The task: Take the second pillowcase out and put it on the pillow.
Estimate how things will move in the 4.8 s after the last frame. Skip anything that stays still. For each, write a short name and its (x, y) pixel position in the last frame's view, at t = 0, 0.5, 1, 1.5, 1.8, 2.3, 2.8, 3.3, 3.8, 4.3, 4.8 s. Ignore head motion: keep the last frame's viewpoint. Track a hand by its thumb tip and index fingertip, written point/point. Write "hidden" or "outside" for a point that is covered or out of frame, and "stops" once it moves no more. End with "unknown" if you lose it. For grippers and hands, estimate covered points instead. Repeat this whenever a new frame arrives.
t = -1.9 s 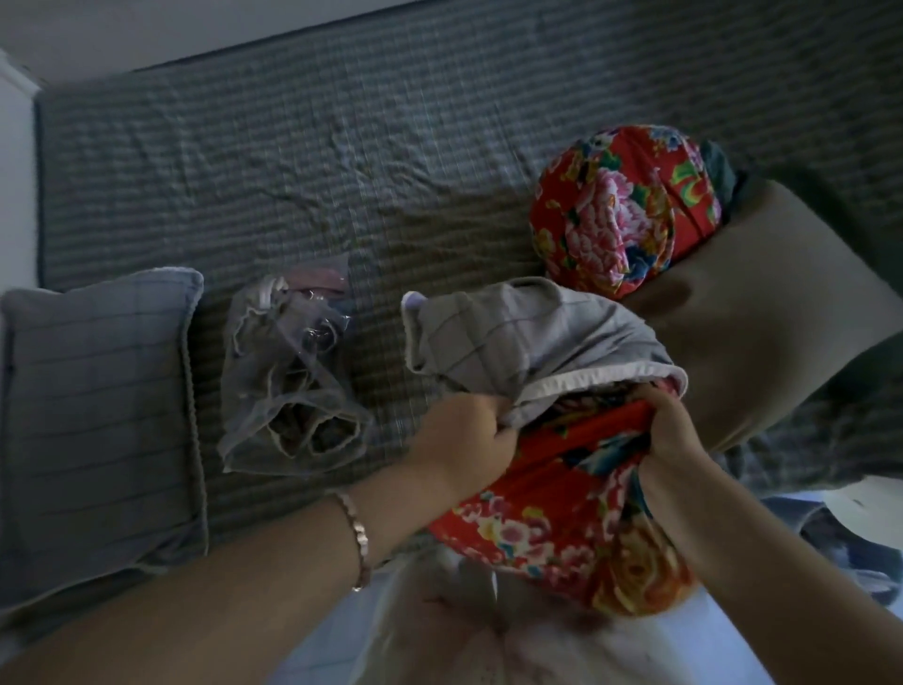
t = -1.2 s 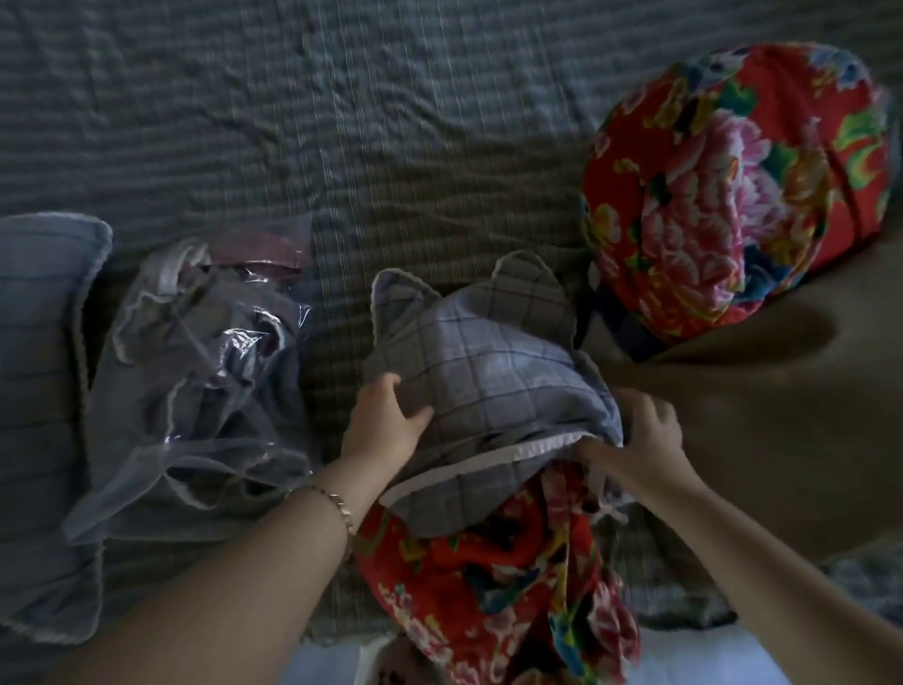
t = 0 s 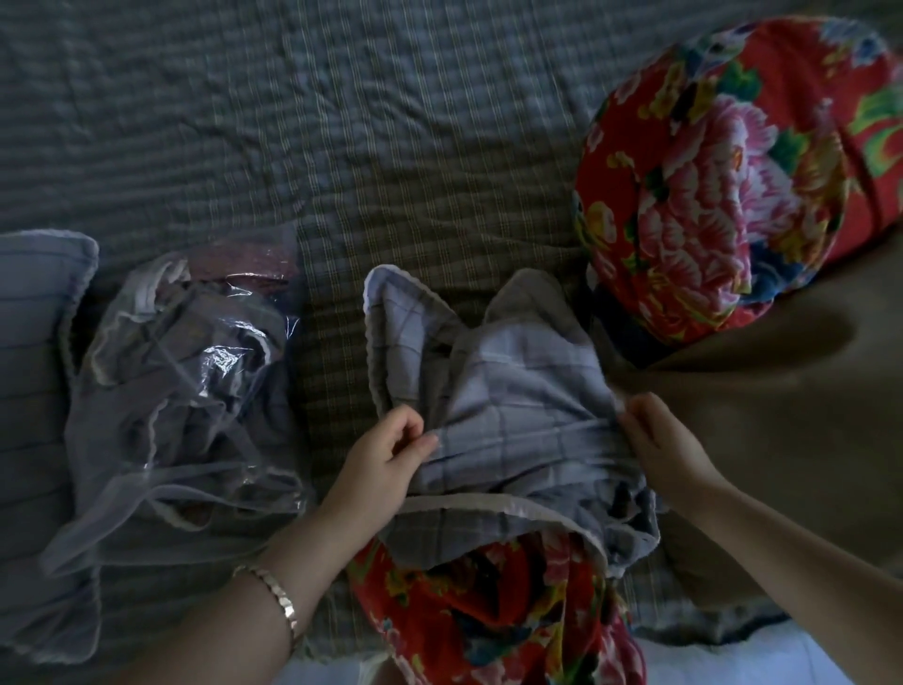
grey checked pillowcase: (511, 417) (569, 442) (523, 427) (489, 440) (507, 383) (492, 399) (502, 400) (495, 404) (499, 405) (500, 403) (499, 430)
red floral pillow: (497, 610) (459, 602) (480, 602) (472, 607) (502, 579) (500, 596) (491, 577) (491, 577) (491, 577) (491, 577) (496, 591)
left hand: (432, 437)/(418, 453) (544, 369)/(552, 353) (485, 358)/(473, 347) (405, 356)/(386, 344) (544, 428)/(527, 405) (519, 464)/(504, 480) (421, 391)/(415, 392) (367, 401)/(377, 391) (368, 385)/(382, 383) (385, 339)/(387, 347) (388, 444)/(381, 445)
right hand: (619, 412)/(624, 431) (634, 518)/(638, 543) (635, 463)/(631, 486) (609, 536)/(600, 548) (594, 472)/(599, 464) (551, 467)/(562, 437) (587, 450)/(593, 450) (583, 452)/(594, 446) (633, 472)/(618, 428) (635, 449)/(622, 428) (634, 470)/(612, 464)

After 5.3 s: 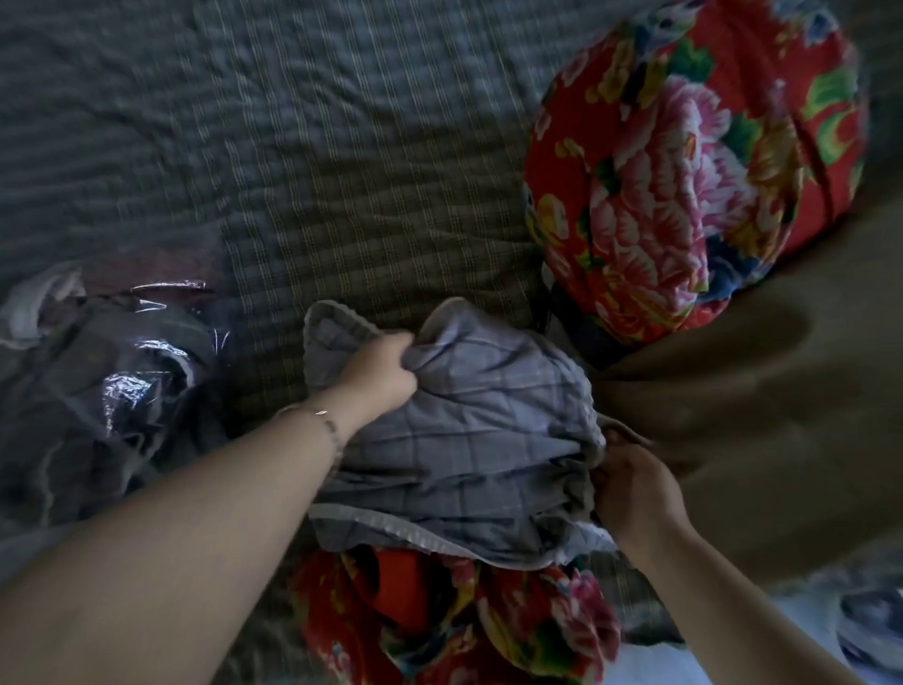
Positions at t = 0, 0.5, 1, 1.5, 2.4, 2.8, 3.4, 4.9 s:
grey checked pillowcase: (463, 438) (417, 451) (409, 459) (419, 461) (441, 413) (434, 522) (472, 460) (463, 373)
red floral pillow: (454, 614) (458, 643) (464, 654) (465, 643) outside outside outside outside
left hand: (407, 367)/(416, 357) (307, 430)/(328, 383) (283, 453)/(302, 403) (298, 450)/(301, 440) (482, 508)/(381, 448) outside (368, 577)/(375, 544) (366, 441)/(378, 455)
right hand: (590, 451)/(573, 435) (531, 418)/(536, 441) (527, 393)/(517, 417) (560, 425)/(547, 443) (506, 556)/(502, 538) (559, 596)/(586, 597) (707, 642)/(677, 612) outside

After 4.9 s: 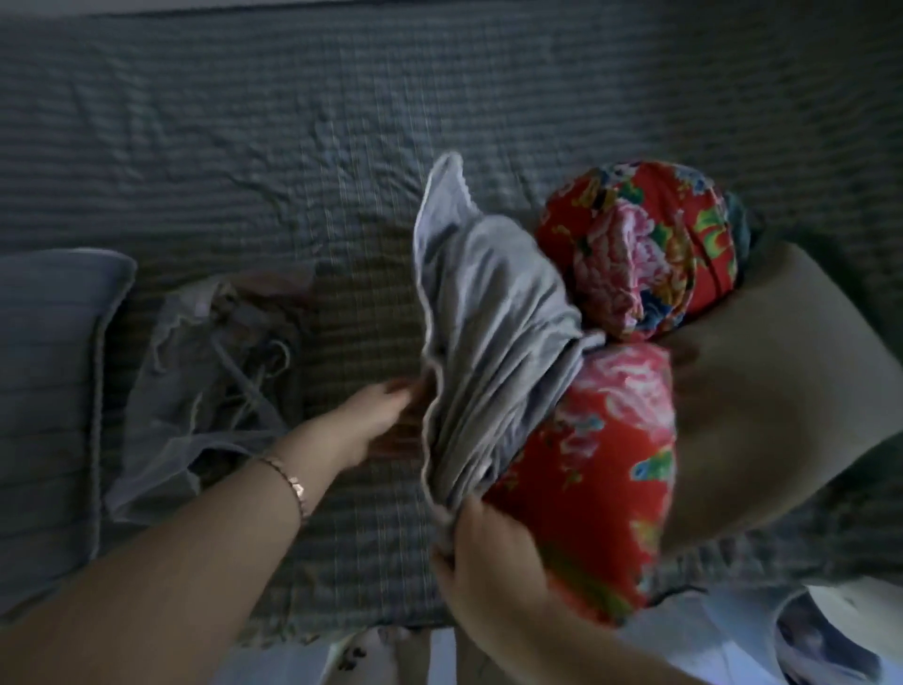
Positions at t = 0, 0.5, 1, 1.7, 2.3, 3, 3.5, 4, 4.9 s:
grey checked pillowcase: (491, 339) (434, 375) (450, 415) (453, 418) (456, 431) (452, 425) (452, 430) (462, 423) (454, 423)
red floral pillow: (593, 459) (493, 503) (568, 512) (568, 512) (568, 512) (518, 518) (522, 529) (565, 462) (576, 507)
left hand: (430, 381)/(432, 397) (461, 478)/(435, 451) (468, 446)/(468, 457) (399, 387)/(389, 395) (361, 394)/(364, 414) (367, 417)/(357, 400) (364, 449)/(362, 462) (380, 376)/(375, 380) (413, 326)/(411, 305)
right hand: (436, 531)/(444, 513) (487, 441)/(529, 412) (564, 393)/(560, 392) (478, 380)/(481, 379) (479, 385)/(484, 373) (433, 447)/(434, 442) (431, 473)/(422, 461) (402, 469)/(405, 471) (535, 394)/(559, 395)

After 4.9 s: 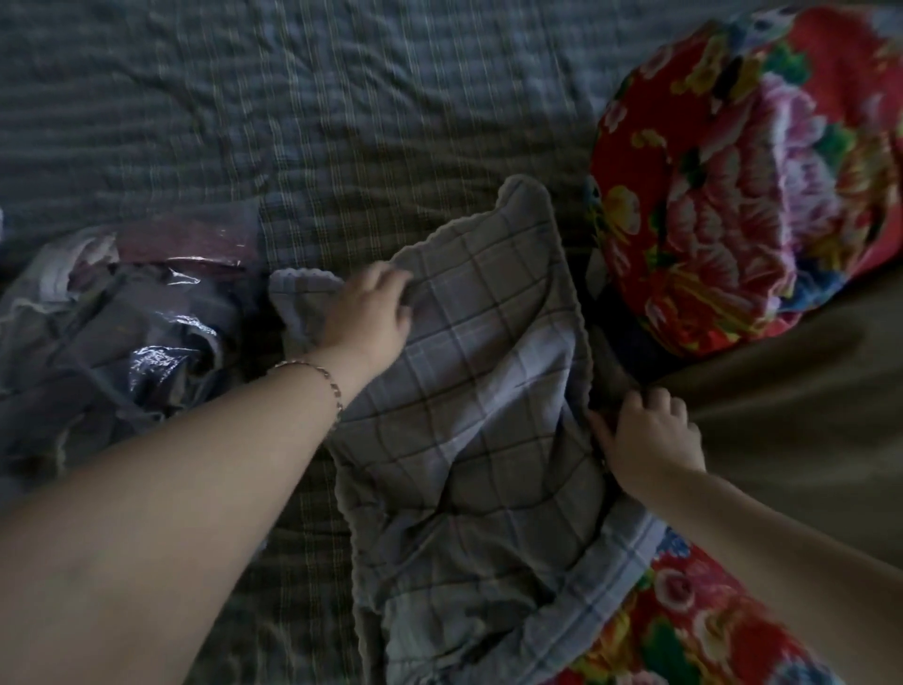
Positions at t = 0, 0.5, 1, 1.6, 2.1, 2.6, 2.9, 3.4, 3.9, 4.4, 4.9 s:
grey checked pillowcase: (473, 445) (493, 455) (509, 475) (502, 484) (502, 492) (726, 510) hidden (436, 235) (449, 236) (426, 302) (420, 311)
red floral pillow: (684, 628) (716, 683) outside outside outside hidden hidden (457, 500) (448, 488) (408, 575) (418, 544)
left hand: (409, 301)/(406, 266) (439, 277)/(429, 268) (531, 520)/(486, 499) (533, 682)/(500, 677) (609, 570)/(548, 582) unknown
right hand: (594, 404)/(625, 400) (593, 512)/(603, 517) (623, 572)/(641, 533) (637, 660)/(659, 647) (682, 650)/(677, 615) unknown

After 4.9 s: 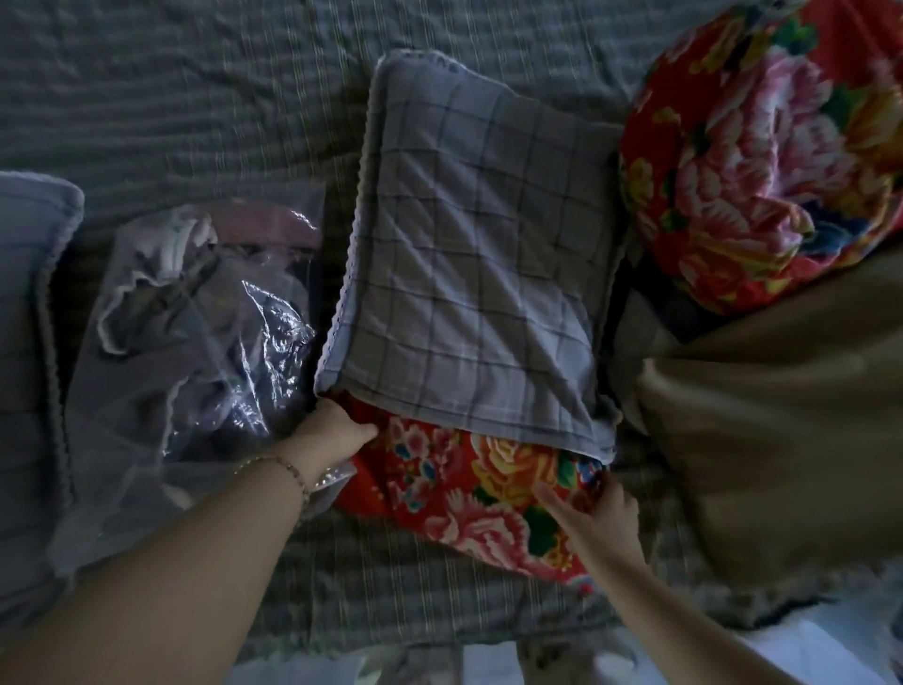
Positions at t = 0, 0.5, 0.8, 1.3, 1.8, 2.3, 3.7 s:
grey checked pillowcase: (477, 261) (477, 261) (483, 265) (486, 263) (477, 260) hidden (438, 243)
red floral pillow: (473, 487) (469, 492) (467, 505) (470, 490) (494, 484) (603, 424) (514, 436)
left hand: (379, 427)/(353, 425) (430, 420)/(411, 443) (450, 436)/(451, 446) (419, 444)/(406, 443) (345, 417)/(339, 429) unknown
right hand: (536, 480)/(585, 477) (386, 485)/(523, 438) (423, 472)/(513, 434) (441, 480)/(504, 462) (503, 457)/(531, 444) (622, 346)/(629, 350) (519, 355)/(542, 352)

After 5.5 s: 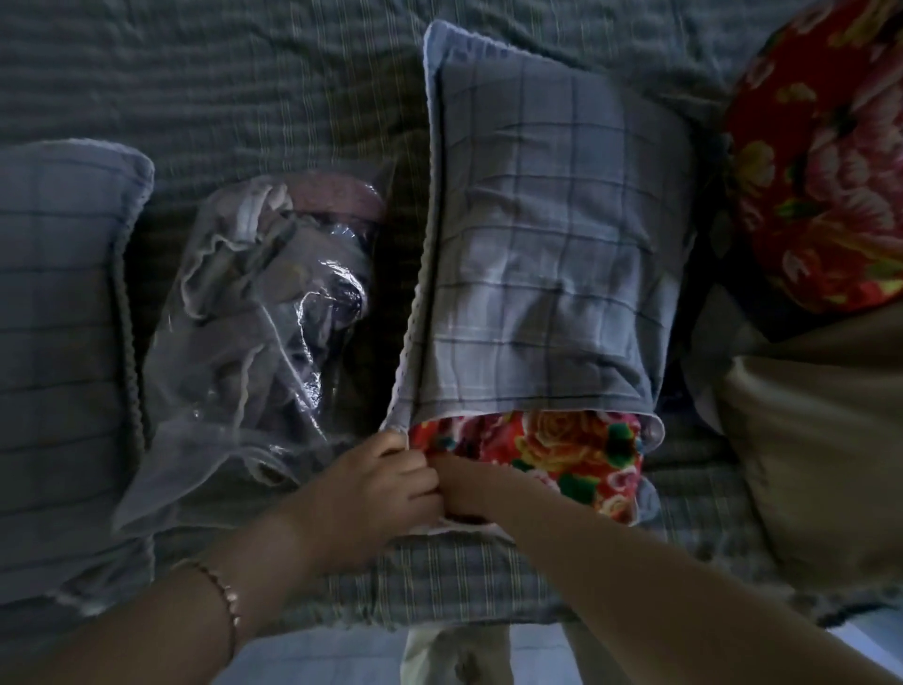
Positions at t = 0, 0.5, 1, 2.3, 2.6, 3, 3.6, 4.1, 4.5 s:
grey checked pillowcase: (543, 275) (542, 286) (580, 296) (552, 304) (551, 301) (547, 299) (563, 296) (575, 298) (571, 297)
red floral pillow: hidden (565, 461) (593, 451) (589, 440) (589, 440) (633, 454) (566, 441) (551, 452) (551, 452)
left hand: (403, 496)/(415, 512) (513, 461)/(514, 472) (662, 531)/(675, 527) (507, 410)/(524, 366) (492, 421)/(489, 416) (582, 426)/(578, 410) (609, 446)/(605, 437) (710, 462)/(674, 448) (669, 432)/(667, 445)

